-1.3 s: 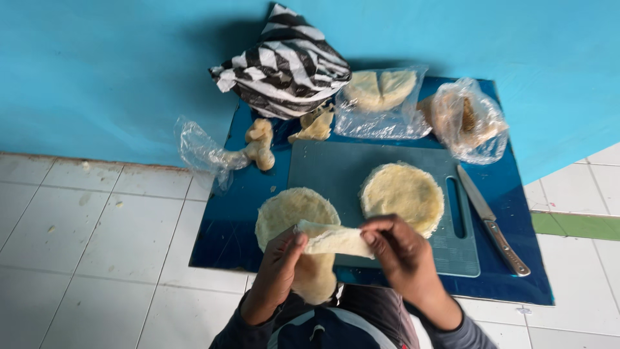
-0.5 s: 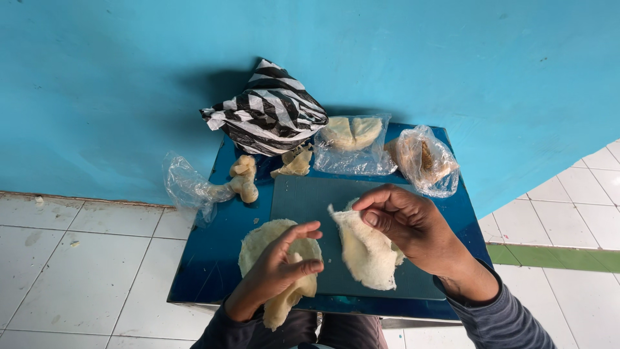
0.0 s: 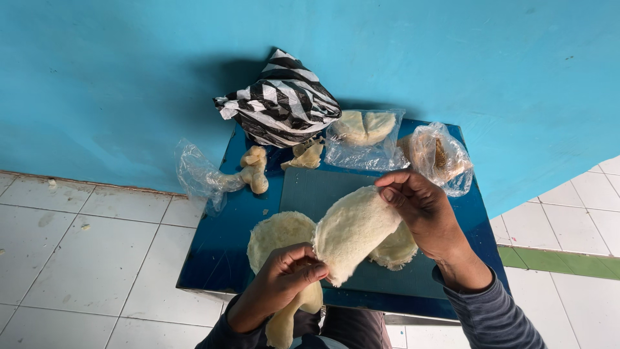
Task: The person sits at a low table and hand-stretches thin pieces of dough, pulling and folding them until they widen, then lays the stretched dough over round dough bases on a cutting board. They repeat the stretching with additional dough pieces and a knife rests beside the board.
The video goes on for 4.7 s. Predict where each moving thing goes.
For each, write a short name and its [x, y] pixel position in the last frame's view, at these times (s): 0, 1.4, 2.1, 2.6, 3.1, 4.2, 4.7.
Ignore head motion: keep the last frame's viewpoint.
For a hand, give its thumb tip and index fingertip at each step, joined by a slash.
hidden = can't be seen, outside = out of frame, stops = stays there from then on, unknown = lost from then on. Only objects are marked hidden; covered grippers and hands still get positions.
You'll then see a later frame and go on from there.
thin round dough sheet: [355, 231] [313, 265] [323, 272] [328, 277] [339, 268] [350, 257] [371, 249]
thin round dough sheet: hidden hidden hidden hidden [307, 267] [309, 256] [307, 248]
thin round dough sheet: [289, 315] [283, 337] [282, 339] [291, 328] [293, 315] [293, 304] [292, 303]
left hand: [322, 269]/[328, 266] [312, 277]/[315, 281] [311, 285]/[309, 283] [311, 277]/[298, 281] [298, 269]/[298, 261] [294, 246]/[296, 251] [272, 242]/[280, 245]
right hand: [384, 195]/[377, 184] [333, 285]/[330, 283] [336, 275]/[341, 267] [350, 277]/[352, 266] [358, 259]/[355, 255] [373, 242]/[368, 242] [414, 232]/[408, 233]

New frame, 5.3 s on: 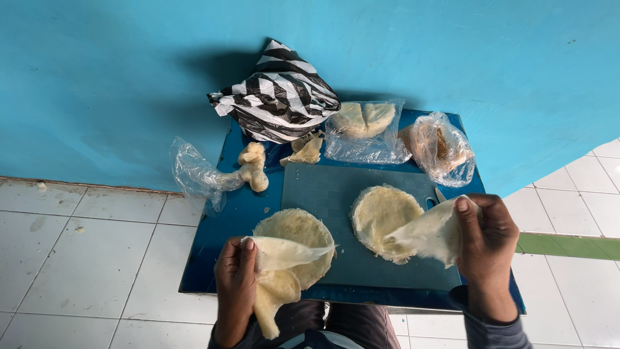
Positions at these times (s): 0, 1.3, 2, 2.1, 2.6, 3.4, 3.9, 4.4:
thin round dough sheet: [431, 233] [384, 214] [379, 216] [379, 216] [382, 214] [386, 204] hidden hidden
thin round dough sheet: [283, 253] [290, 261] [284, 279] [285, 279] [286, 280] [357, 241] [394, 211] [395, 216]
thin round dough sheet: [273, 299] [268, 300] [254, 316] [254, 317] [254, 318] [276, 264] [277, 223] [277, 223]
left hand: [252, 241]/[259, 246] [279, 255]/[275, 255] [277, 264]/[275, 259] [279, 265]/[277, 260] [281, 264]/[279, 261] [336, 227]/[334, 220] [361, 211]/[365, 212] [354, 233]/[362, 233]
right hand: [461, 203]/[459, 205] [394, 206]/[402, 189] [390, 219]/[390, 208] [381, 234]/[384, 216] [367, 254]/[362, 237] [375, 230]/[371, 219] [402, 228]/[399, 222] [408, 252]/[404, 236]

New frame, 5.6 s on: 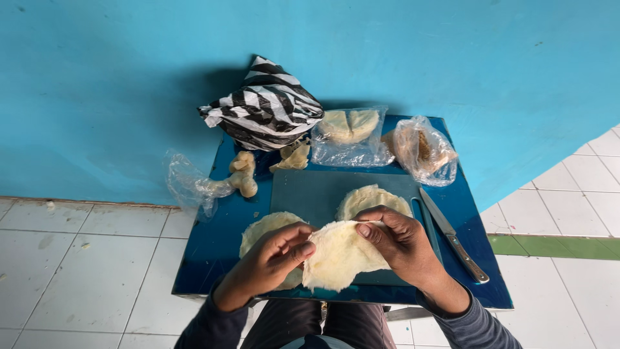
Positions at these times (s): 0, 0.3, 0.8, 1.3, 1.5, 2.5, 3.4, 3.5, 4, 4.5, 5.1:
thin round dough sheet: [339, 254] [310, 265] [292, 259] [294, 270] [293, 270] [286, 271] [288, 272] [293, 275] [299, 284] [313, 285] [299, 294]
left hand: [313, 249]/[318, 245] [294, 259]/[300, 258] [292, 272]/[300, 271] [292, 284]/[296, 282] [294, 288]/[295, 285] [286, 289]/[281, 291] [290, 291]/[283, 275] [290, 284]/[283, 278] [291, 288]/[285, 274] [300, 291]/[296, 264] [285, 272]/[289, 277]
right hand: [361, 232]/[356, 226] [317, 238]/[313, 232] [298, 277]/[305, 262] [313, 270]/[311, 270] [310, 271]/[307, 270] [299, 281]/[302, 271] [299, 282]/[297, 274] [304, 280]/[302, 278] [304, 288]/[306, 266] [329, 267]/[319, 267] [337, 267]/[330, 266]

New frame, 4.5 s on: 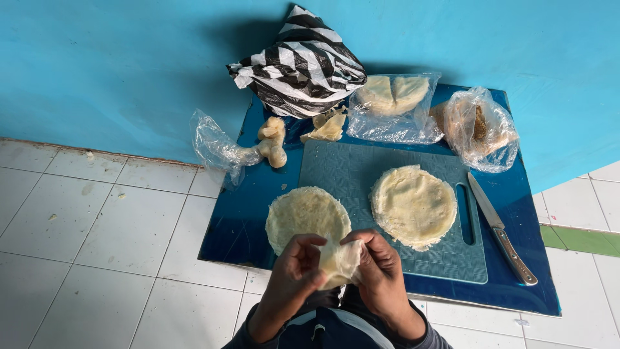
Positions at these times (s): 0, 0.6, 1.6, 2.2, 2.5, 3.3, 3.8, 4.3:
thin round dough sheet: [338, 262] [324, 270] [302, 261] [259, 265] [256, 267] [417, 219] [410, 204] [414, 206]
thin round dough sheet: hidden [349, 268] [387, 271] [466, 158] [415, 199] hidden hidden hidden
left hand: [326, 269]/[322, 240] [311, 248]/[315, 252] [258, 234]/[271, 237] [233, 237]/[242, 238] [231, 241]/[239, 243] [424, 183]/[413, 178] [413, 167]/[403, 158] [263, 210]/[254, 199]
right hand: [358, 248]/[347, 246] [366, 248]/[358, 246] [432, 248]/[423, 243] [436, 182]/[436, 176] [399, 229]/[395, 207] [438, 217]/[430, 204] [433, 194]/[444, 178] [339, 272]/[339, 250]

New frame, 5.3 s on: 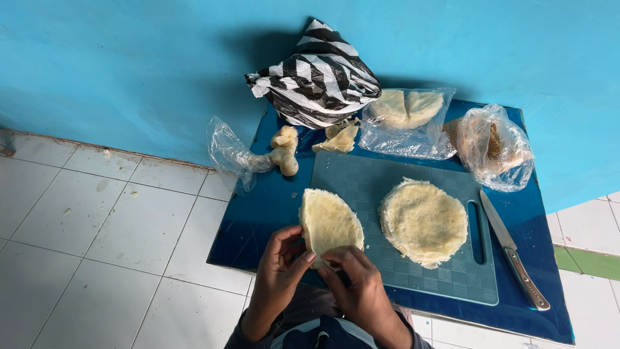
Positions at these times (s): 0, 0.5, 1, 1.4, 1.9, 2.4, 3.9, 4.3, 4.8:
stack of round dough sheets: [330, 228] [335, 230] [336, 236] [335, 241] [338, 246] [325, 254] [331, 271] [319, 269] [311, 250]
thin round dough sheet: hidden hidden hidden hidden hidden hidden [355, 280] [367, 279] [434, 281]
left hand: [312, 253]/[304, 228] [318, 263]/[304, 233] [313, 262]/[315, 253] [314, 265]/[315, 258] [314, 273]/[313, 262] [310, 263]/[305, 235] [307, 269]/[311, 254] [282, 252]/[293, 240] [273, 238]/[283, 228]
right hand: [323, 270]/[327, 257] [337, 258]/[335, 255] [324, 271]/[327, 263] [342, 264]/[338, 266] [334, 264]/[342, 258] [326, 271]/[334, 260] [352, 262]/[351, 257] [392, 255]/[390, 254] [479, 256]/[465, 247]

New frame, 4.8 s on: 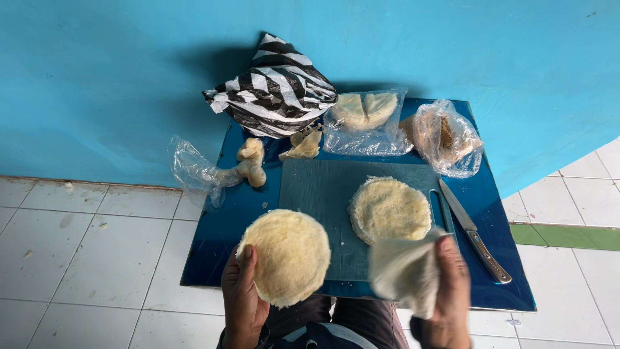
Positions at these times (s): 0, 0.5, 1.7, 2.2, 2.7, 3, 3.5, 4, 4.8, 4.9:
stack of round dough sheets: [284, 257] [289, 260] [324, 264] [321, 275] [320, 276] [305, 275] [331, 248] [404, 258] [303, 248] [307, 249]
thin round dough sheet: [407, 271] [389, 207] [385, 215] stops
thin round dough sheet: hidden hidden hidden hidden hidden hidden [282, 248] [293, 243] [277, 223] [277, 223]
left hand: [248, 251]/[258, 240] [257, 256]/[265, 245] [319, 303]/[313, 294] [314, 298]/[309, 294] [296, 291]/[294, 279] [283, 277]/[280, 273] [262, 262]/[260, 257] [263, 232]/[263, 233] [261, 243]/[298, 229] [270, 245]/[305, 232]
right hand: [445, 242]/[432, 236] [375, 224]/[372, 212] [330, 294]/[328, 292] [341, 289]/[332, 286] [329, 290]/[333, 279] [320, 287]/[320, 274] [354, 250]/[352, 249] [437, 248]/[432, 242] [312, 301]/[313, 269] [306, 292]/[309, 262]

